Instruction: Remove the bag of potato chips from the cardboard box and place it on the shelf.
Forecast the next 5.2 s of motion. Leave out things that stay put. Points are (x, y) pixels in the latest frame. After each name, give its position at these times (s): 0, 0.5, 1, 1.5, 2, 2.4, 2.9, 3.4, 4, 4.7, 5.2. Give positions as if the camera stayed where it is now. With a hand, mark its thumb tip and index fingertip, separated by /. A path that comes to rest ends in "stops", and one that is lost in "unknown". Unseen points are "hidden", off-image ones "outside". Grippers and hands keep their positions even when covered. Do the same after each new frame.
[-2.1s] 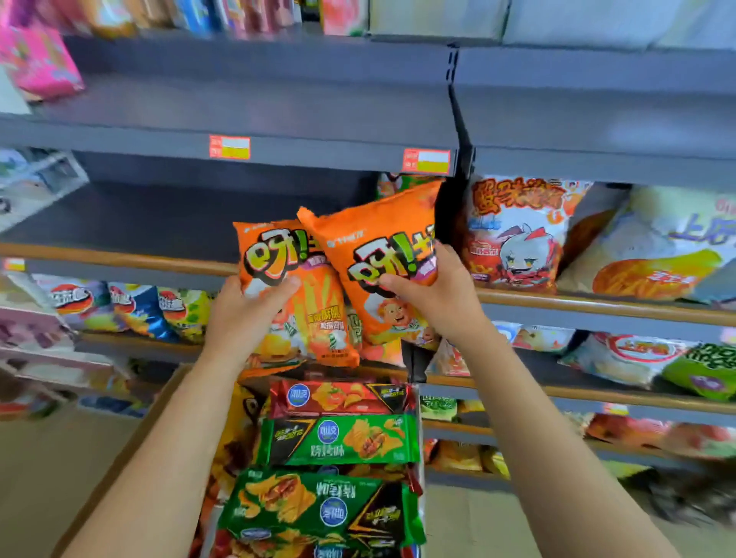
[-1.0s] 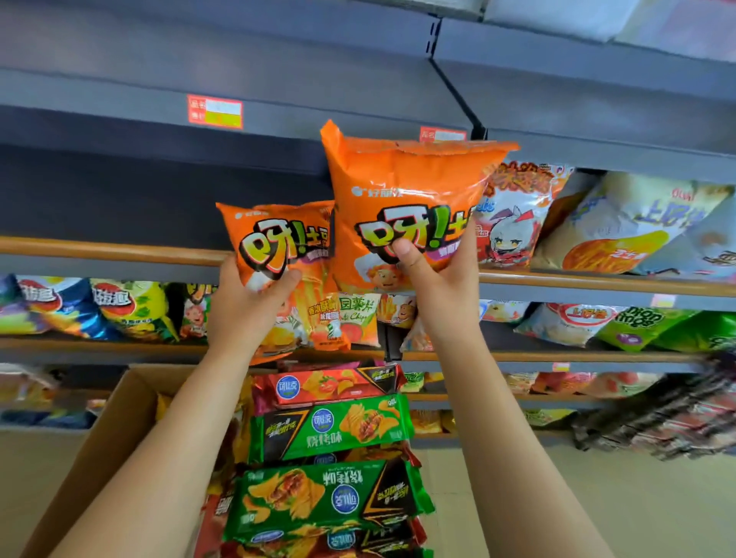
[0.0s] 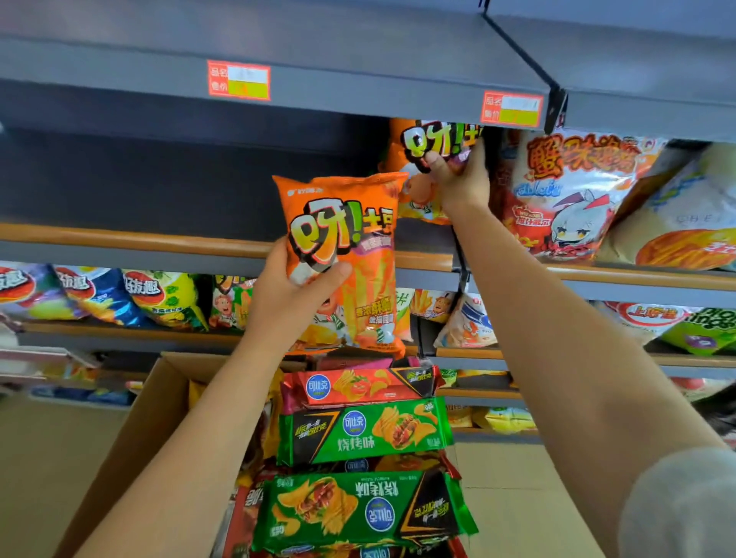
orange potato chip bag: (428, 161) hidden hidden hidden hidden hidden hidden hidden hidden hidden (361, 158)
orange potato chip bag: (343, 262) (440, 212) (447, 177) (435, 180) (430, 176) (412, 178) stops
yellow potato chip bag: hidden hidden hidden hidden hidden hidden (199, 446) (205, 431) (193, 487) (169, 501) (141, 400)
yellow potato chip bag: hidden hidden hidden hidden hidden hidden (254, 420) (254, 420) (248, 418) (212, 398) (244, 304)
left hand: (345, 266)/(319, 242) (430, 244)/(398, 192) (438, 210)/(412, 171) (432, 186)/(395, 171) (430, 179)/(392, 167) (345, 236)/(346, 232) (119, 475)/(82, 463) (112, 491)/(90, 482) (173, 464)/(164, 497) (173, 487)/(139, 495) (133, 381)/(115, 382)
right hand: (426, 154)/(464, 140) (444, 232)/(450, 209) (459, 211)/(472, 177) (452, 195)/(451, 190) (443, 181)/(458, 184) (422, 224)/(422, 237) (165, 425)/(188, 413) (191, 454)/(233, 410) (190, 442)/(220, 411) (199, 407)/(226, 370) (259, 333)/(294, 299)

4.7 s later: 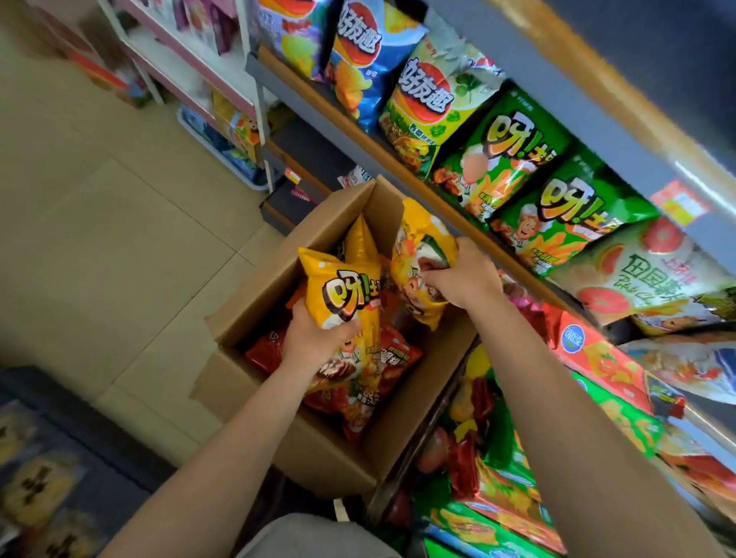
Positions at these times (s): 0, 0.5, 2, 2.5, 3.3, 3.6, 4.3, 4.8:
yellow potato chip bag: (343, 322) (452, 247) (535, 151) (608, 114) (658, 122) (659, 121) (656, 118) outside
yellow potato chip bag: (422, 261) (663, 225) (690, 283) outside outside outside outside outside
left hand: (363, 319)/(317, 298) (478, 228)/(416, 202) (571, 191)/(541, 91) (664, 93)/(601, 57) outside/(637, 46) (731, 86)/(632, 50) (717, 99)/(642, 55) outside
right hand: (422, 266)/(454, 245) outside (717, 269)/outside outside outside outside outside outside

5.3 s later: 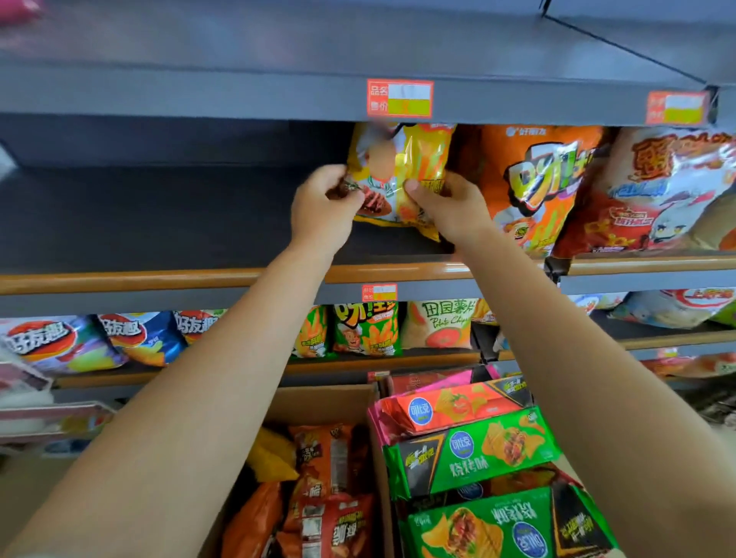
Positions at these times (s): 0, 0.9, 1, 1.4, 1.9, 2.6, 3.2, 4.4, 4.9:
yellow potato chip bag: (397, 173) (288, 206) stops
red potato chip bag: (333, 527) (333, 527) (333, 527) outside (281, 508) (199, 522) (227, 536) (238, 492) (267, 470)
orange potato chip bag: hidden (286, 547) (286, 547) (286, 547) (294, 557) outside (306, 550) (338, 465) (370, 444)
left hand: (363, 196)/(355, 175) (239, 446)/(245, 438) (210, 500)/(189, 475) (208, 534)/(191, 532) (214, 543)/(216, 548) (225, 529)/(178, 485) (251, 539)/(205, 502) (275, 444)/(244, 430) (285, 437)/(249, 411)
right hand: (402, 176)/(410, 181) (262, 376)/(253, 389) (252, 445)/(248, 443) outside/(357, 517) (281, 510)/(317, 494) (316, 536)/(334, 529) (312, 530)/(319, 528) (364, 342)/(402, 351) (413, 340)/(434, 356)

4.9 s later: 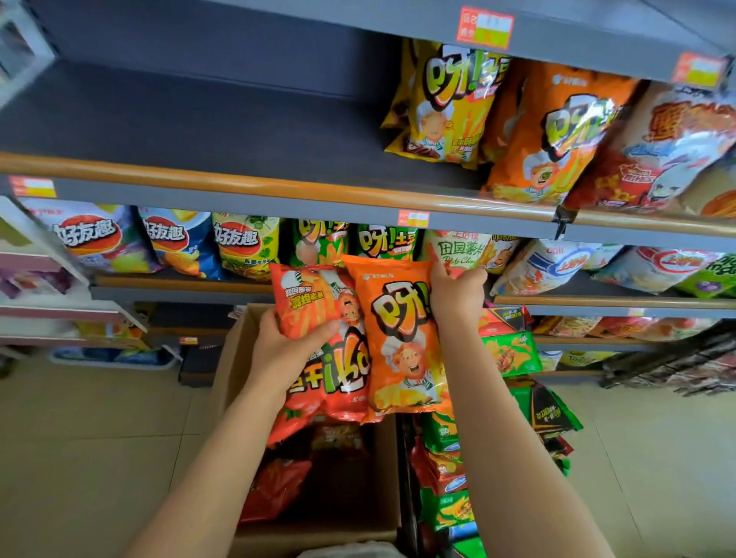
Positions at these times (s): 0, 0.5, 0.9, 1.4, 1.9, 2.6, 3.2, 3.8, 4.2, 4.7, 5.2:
red potato chip bag: (320, 345) (272, 333) (310, 287) (341, 285) (349, 277) (303, 169) (260, 177) (321, 92) (341, 80) (343, 60) hidden
orange potato chip bag: (400, 336) (354, 303) (421, 200) (464, 122) (452, 125) (445, 116) stops
left hand: (336, 321)/(298, 305) (297, 299)/(249, 291) (314, 260)/(269, 259) (338, 262)/(294, 255) (338, 269)/(304, 245) (256, 123)/(174, 92) (283, 199)/(246, 169) (286, 86)/(277, 81) (286, 136)/(279, 146) (279, 137)/(274, 147) (234, 359)/(215, 345)
right hand: (443, 258)/(457, 275) (333, 301)/(378, 252) (427, 182)/(476, 156) (454, 117)/(513, 106) (447, 114)/(504, 104) (309, 196)/(322, 169) (310, 166)/(311, 98) (340, 66)/(365, 80) (354, 83)/(378, 85) (363, 76)/(385, 87) (291, 351)/(284, 357)

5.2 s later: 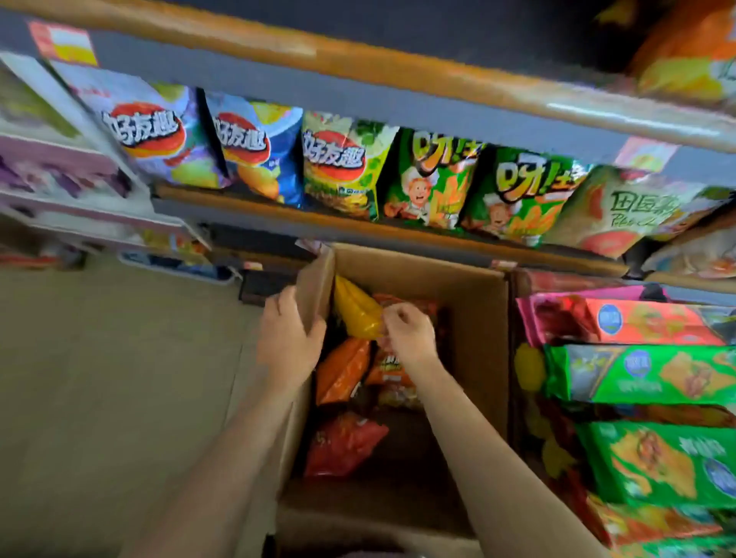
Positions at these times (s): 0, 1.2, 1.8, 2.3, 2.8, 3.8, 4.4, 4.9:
orange potato chip bag: (343, 369) (383, 335) (270, 381) (280, 376) (226, 278) (350, 363) (370, 331) (345, 271)
red potato chip bag: (344, 444) (344, 444) (339, 448) (349, 418) (421, 403) (459, 401) (485, 349) (484, 290)
left hand: (320, 315)/(296, 292) (405, 378)/(357, 324) (268, 372)/(274, 369) (280, 365)/(282, 356) (225, 272)/(218, 252) (414, 338)/(398, 304) (388, 293)/(357, 281) (381, 246)/(317, 214)
right hand: (388, 315)/(378, 321) (450, 342)/(424, 356) (368, 436)/(373, 436) (342, 416)/(360, 410) (457, 369)/(448, 377) (549, 210)/(552, 287) (497, 220)/(524, 248) (454, 257)/(524, 169)

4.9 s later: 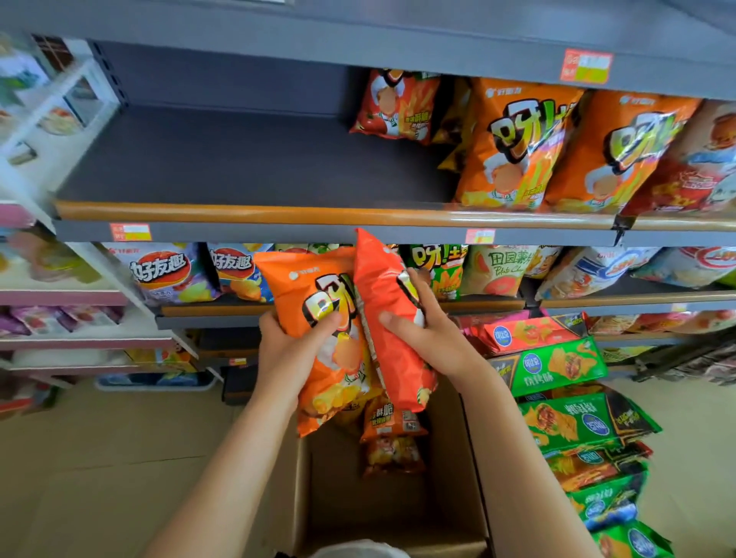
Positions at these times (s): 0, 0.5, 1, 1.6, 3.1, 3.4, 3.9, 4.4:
orange potato chip bag: (322, 334) (375, 167) (401, 136) (375, 143) hidden hidden hidden hidden
red potato chip bag: (393, 322) (490, 225) (466, 211) (438, 171) (416, 143) (413, 134) hidden hidden
orange potato chip bag: (391, 420) (391, 420) (391, 420) (391, 420) (391, 420) (391, 420) (384, 388) (385, 376)
left hand: (340, 313)/(299, 303) (372, 148)/(345, 144) (399, 100)/(383, 86) (369, 149)/(369, 153) (420, 157)/(398, 129) (357, 267)/(364, 273) (312, 405)/(301, 396) (328, 403)/(307, 364)
right hand: (377, 310)/(405, 260) (497, 226)/(520, 192) (457, 216)/(503, 177) (421, 179)/(477, 117) (430, 172)/(462, 154) (403, 281)/(396, 281) (369, 415)/(410, 402) (391, 398)/(414, 382)

